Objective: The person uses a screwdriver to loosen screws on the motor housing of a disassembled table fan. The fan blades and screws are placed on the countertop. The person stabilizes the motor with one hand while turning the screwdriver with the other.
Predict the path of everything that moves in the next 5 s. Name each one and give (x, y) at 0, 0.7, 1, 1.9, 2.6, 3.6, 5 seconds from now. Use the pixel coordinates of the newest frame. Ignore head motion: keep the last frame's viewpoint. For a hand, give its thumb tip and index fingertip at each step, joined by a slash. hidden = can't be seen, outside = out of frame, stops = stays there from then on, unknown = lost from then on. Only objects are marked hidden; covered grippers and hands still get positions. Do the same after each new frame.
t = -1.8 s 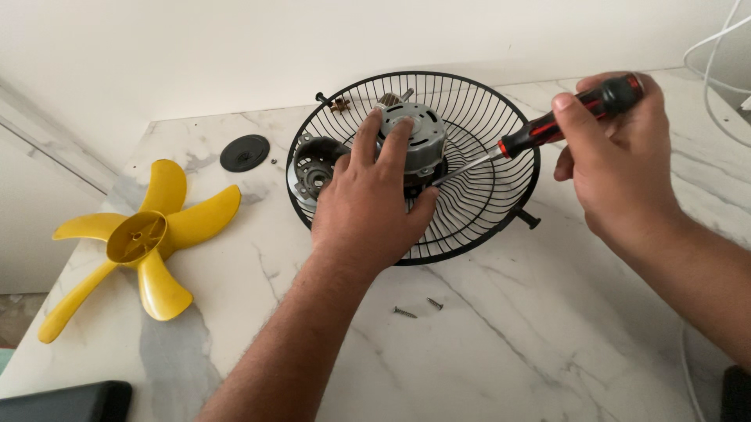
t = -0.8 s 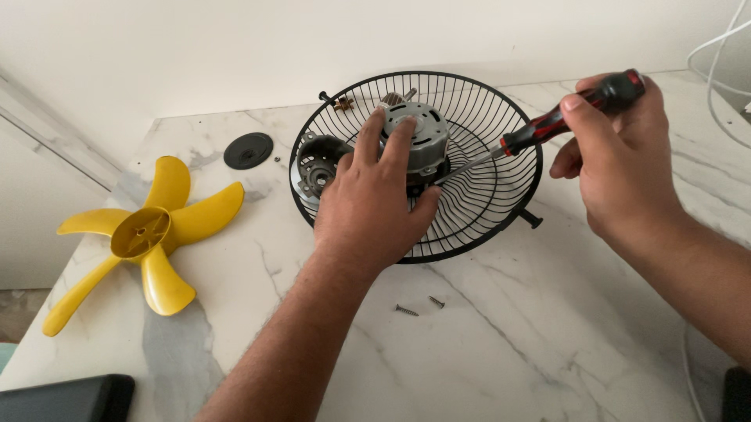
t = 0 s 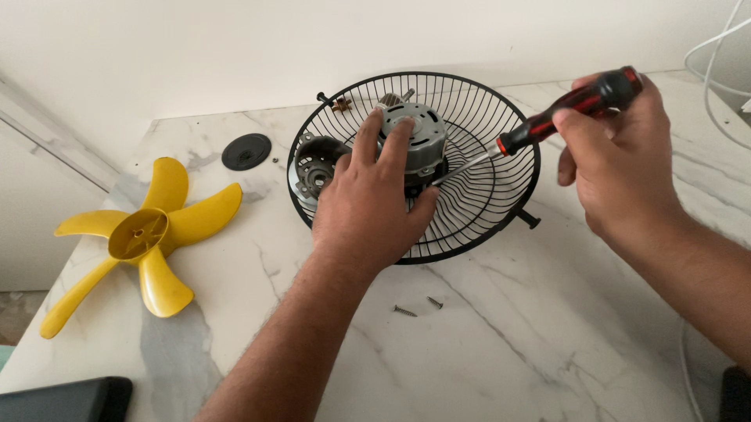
right hand: (566, 114)/(582, 85) (578, 118)/(596, 76) (570, 100)/(591, 86) (575, 109)/(584, 82) (561, 99)/(576, 84) (565, 107)/(572, 82) (562, 104)/(590, 81)

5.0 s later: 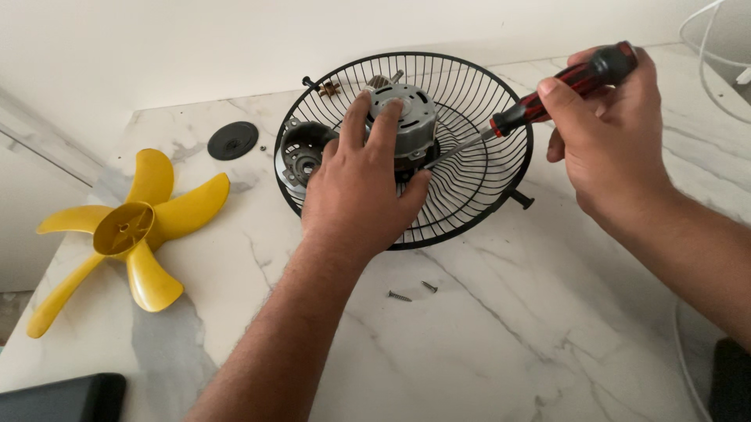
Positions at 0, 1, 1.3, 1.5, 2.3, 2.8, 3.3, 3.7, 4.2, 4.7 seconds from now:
right hand: (551, 85)/(578, 59) (555, 100)/(574, 65) (540, 96)/(571, 61) (563, 102)/(575, 52) (564, 98)/(577, 57) (564, 97)/(579, 61) (565, 104)/(578, 59) (566, 106)/(577, 71) (568, 108)/(577, 69) (561, 113)/(576, 72)

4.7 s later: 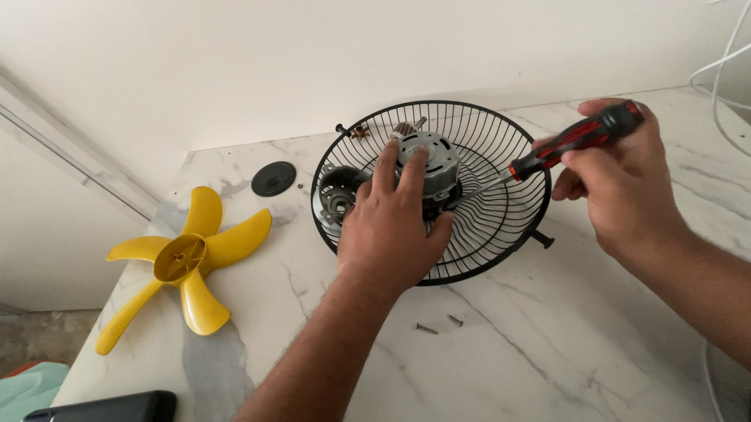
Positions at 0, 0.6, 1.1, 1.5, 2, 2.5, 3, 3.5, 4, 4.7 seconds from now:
right hand: (576, 152)/(589, 114) (568, 137)/(591, 120) (567, 134)/(589, 109) (596, 153)/(597, 107) (597, 146)/(598, 106) (602, 118)/(603, 125) (599, 124)/(598, 114) (604, 134)/(582, 135) (592, 130)/(571, 142) (575, 120)/(577, 154)

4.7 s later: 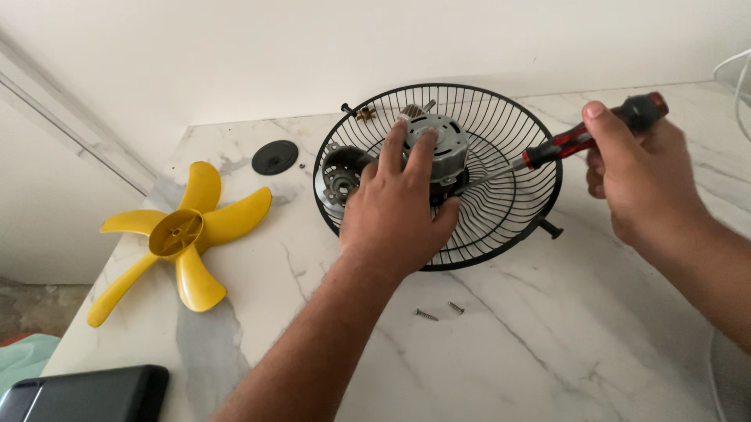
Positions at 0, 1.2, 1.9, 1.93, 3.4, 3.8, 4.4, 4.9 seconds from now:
right hand: (592, 109)/(591, 145) (587, 124)/(568, 150) (579, 137)/(562, 142) (576, 136)/(565, 149) (570, 125)/(567, 162) (579, 129)/(567, 157) (566, 128)/(561, 155) (567, 125)/(560, 154)

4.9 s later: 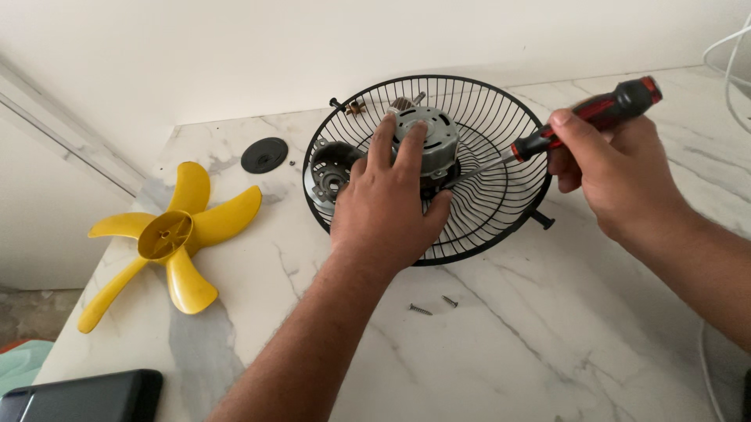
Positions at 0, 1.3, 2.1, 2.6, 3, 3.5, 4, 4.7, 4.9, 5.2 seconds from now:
red and black screwdriver: (556, 132) (554, 133) (552, 119) (525, 95) (513, 90) (516, 85) (526, 67) (516, 67) stops
left hand: (442, 200)/(416, 126) (443, 198)/(415, 125) (450, 193)/(419, 121) (451, 197)/(424, 122) (445, 188)/(424, 109) (461, 170)/(428, 108) (458, 157)/(429, 104) stops
right hand: (557, 118)/(551, 147) (563, 125)/(547, 129) (548, 105)/(550, 115) (520, 71)/(525, 59) (494, 76)/(530, 63) (510, 62)/(534, 45) (520, 51)/(553, 14) (504, 59)/(549, 19) (526, 62)/(532, 43) (500, 66)/(525, 39)

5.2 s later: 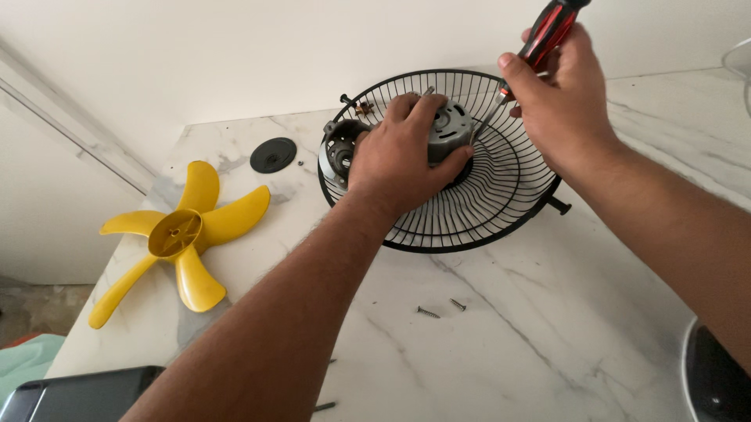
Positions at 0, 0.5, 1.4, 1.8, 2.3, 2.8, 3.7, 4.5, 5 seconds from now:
right hand: (511, 63)/(536, 36) (520, 67)/(529, 30) (501, 70)/(530, 41) (501, 68)/(529, 37) (509, 75)/(524, 31) (498, 72)/(523, 34) (512, 64)/(548, 28) stops

